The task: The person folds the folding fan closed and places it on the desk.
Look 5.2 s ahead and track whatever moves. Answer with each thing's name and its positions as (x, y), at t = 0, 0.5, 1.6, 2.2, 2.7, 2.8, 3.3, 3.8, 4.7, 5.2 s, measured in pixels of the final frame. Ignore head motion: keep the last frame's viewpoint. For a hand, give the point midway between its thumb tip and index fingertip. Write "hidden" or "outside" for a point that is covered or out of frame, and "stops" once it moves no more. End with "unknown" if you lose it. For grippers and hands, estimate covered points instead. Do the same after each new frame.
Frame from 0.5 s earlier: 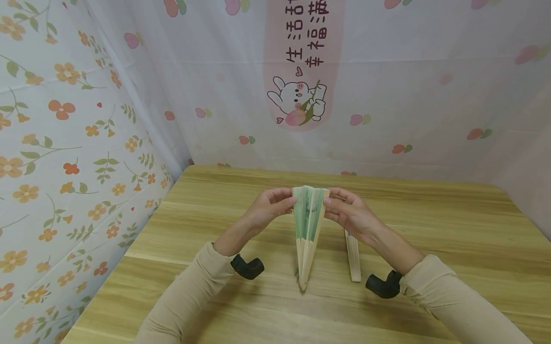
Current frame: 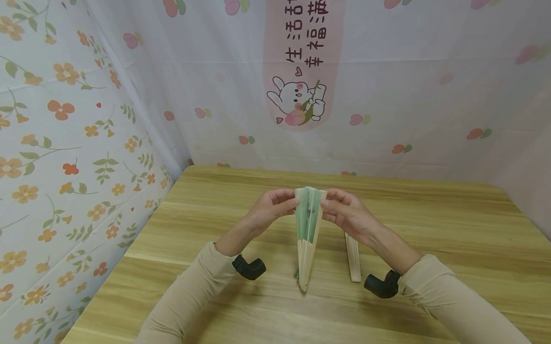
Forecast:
green bamboo folding fan: (307, 238) (307, 238) (309, 235) (308, 234) (307, 234) (307, 234) (306, 236) (307, 235) (297, 232) (294, 232)
left hand: (302, 200) (304, 200) (307, 199) (305, 198) (304, 198) (304, 198) (304, 198) (307, 199) (296, 191) (293, 194)
right hand: (325, 200) (324, 200) (322, 199) (319, 200) (317, 200) (316, 200) (316, 203) (316, 201) (304, 196) (301, 199)

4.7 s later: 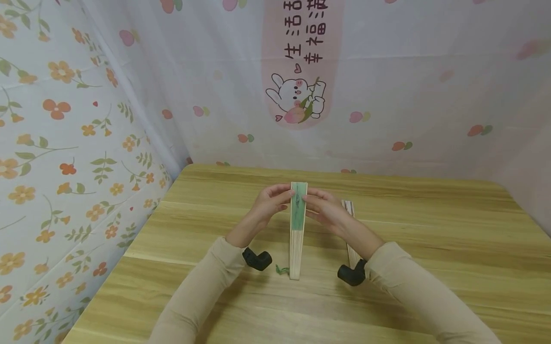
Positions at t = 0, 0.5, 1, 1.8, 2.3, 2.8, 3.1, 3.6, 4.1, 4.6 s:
left hand: (296, 190) (293, 192) (293, 195) (293, 200) stops

